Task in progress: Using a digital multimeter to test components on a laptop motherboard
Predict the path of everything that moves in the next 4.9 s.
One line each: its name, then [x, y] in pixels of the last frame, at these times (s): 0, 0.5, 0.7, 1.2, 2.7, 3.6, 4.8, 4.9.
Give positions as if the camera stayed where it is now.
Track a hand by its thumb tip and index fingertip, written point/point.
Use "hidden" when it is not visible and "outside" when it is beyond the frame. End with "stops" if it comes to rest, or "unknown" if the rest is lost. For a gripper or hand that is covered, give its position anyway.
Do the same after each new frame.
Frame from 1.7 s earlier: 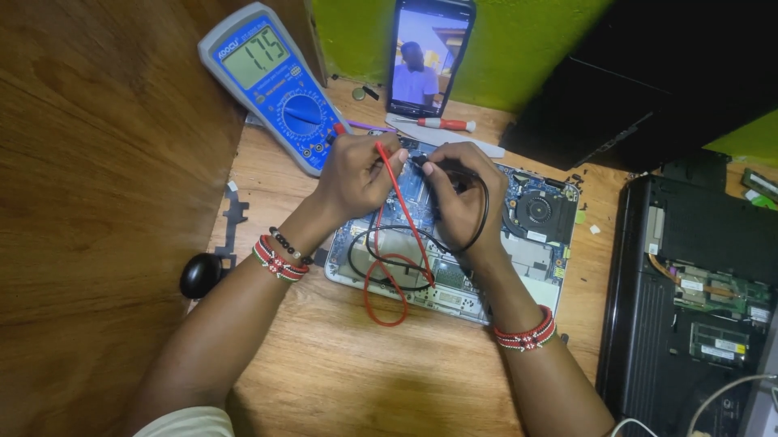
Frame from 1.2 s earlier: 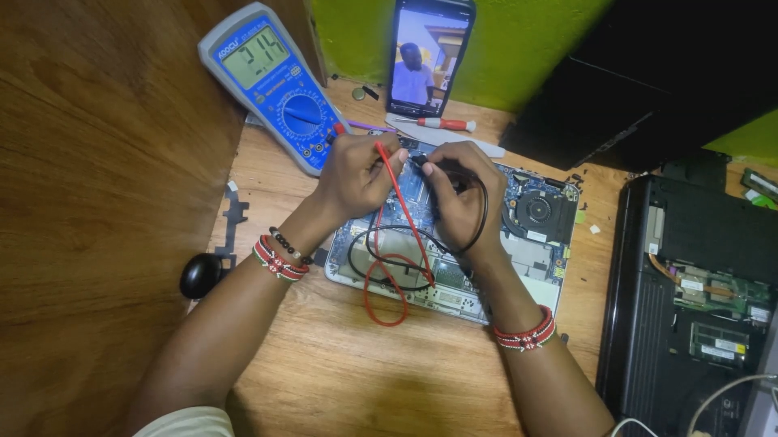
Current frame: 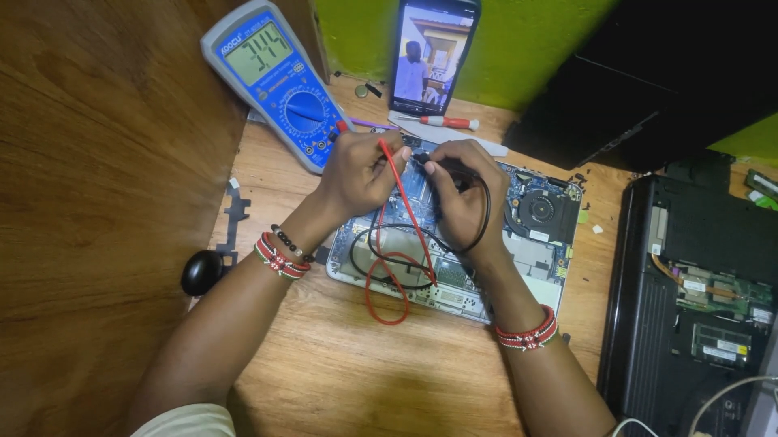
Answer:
black multimeter probe with lead: [450, 165] [453, 164] [454, 164] [455, 164] [454, 164] [454, 165] [484, 152] [487, 152]
right hand: [428, 157]/[431, 159] [432, 157]/[433, 155] [431, 156]/[433, 154] [432, 156]/[438, 158] [432, 157]/[437, 160] [433, 158]/[436, 159] [473, 145]/[473, 142] [477, 145]/[476, 140]

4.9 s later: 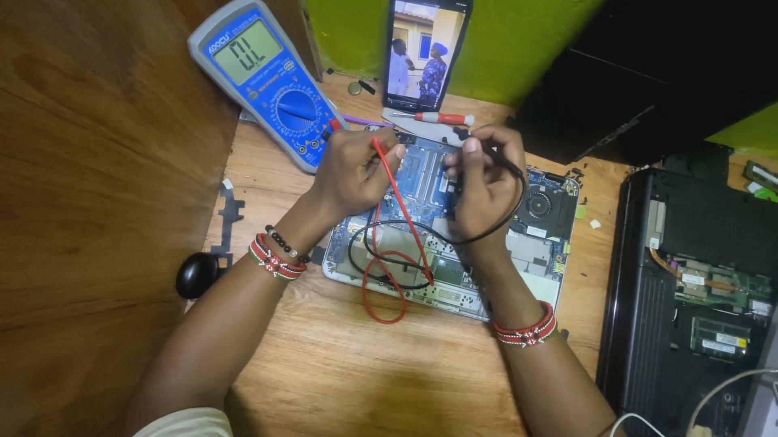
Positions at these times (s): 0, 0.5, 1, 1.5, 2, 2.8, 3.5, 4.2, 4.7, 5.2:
black multimeter probe with lead: [483, 148] [494, 145] [477, 145] [468, 159] [452, 167] stops
right hand: [473, 142]/[471, 136] [485, 141]/[485, 130] [464, 141]/[468, 134] [443, 149]/[425, 177] [433, 158]/[428, 192] stops

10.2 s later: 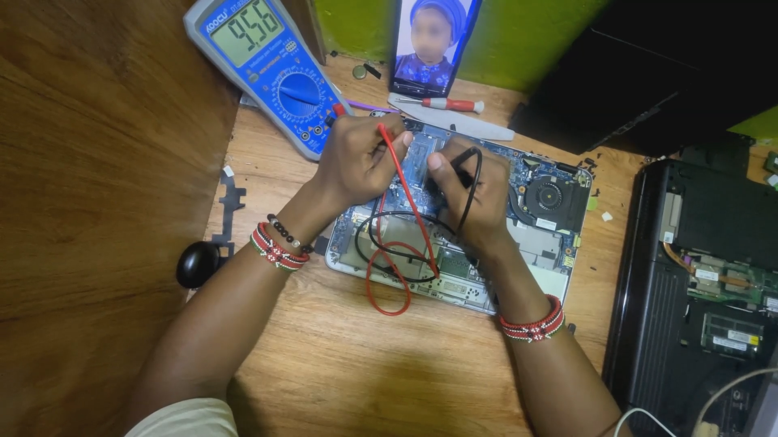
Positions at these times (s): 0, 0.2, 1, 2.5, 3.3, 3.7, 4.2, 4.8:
black multimeter probe with lead: [455, 163] [455, 163] [454, 161] [448, 174] [340, 190] [417, 182] [460, 162] [465, 178]
red multimeter probe with lead: [383, 130] [383, 130] [383, 130] [389, 132] [241, 159] [338, 160] [379, 140] [383, 137]
left hand: [411, 134]/[393, 155] [410, 134]/[393, 154] [410, 133]/[394, 154] [408, 138]/[384, 152] [275, 160]/[254, 185] [366, 164]/[346, 180] [407, 143]/[390, 163] [407, 142]/[388, 161]
right hand: [434, 150]/[435, 185] [434, 149]/[436, 186] [433, 149]/[435, 184] [432, 166]/[434, 186] [316, 179]/[328, 213] [391, 174]/[388, 199] [424, 159]/[432, 158] [427, 160]/[430, 191]

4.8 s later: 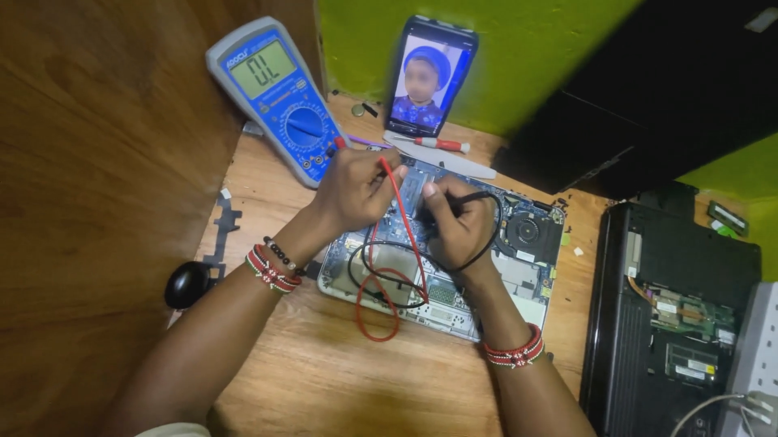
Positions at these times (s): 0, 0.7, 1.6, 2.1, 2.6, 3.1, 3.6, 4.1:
right hand: [423, 185]/[424, 212] [423, 182]/[427, 217] [419, 181]/[427, 216] [412, 189]/[421, 219] stops

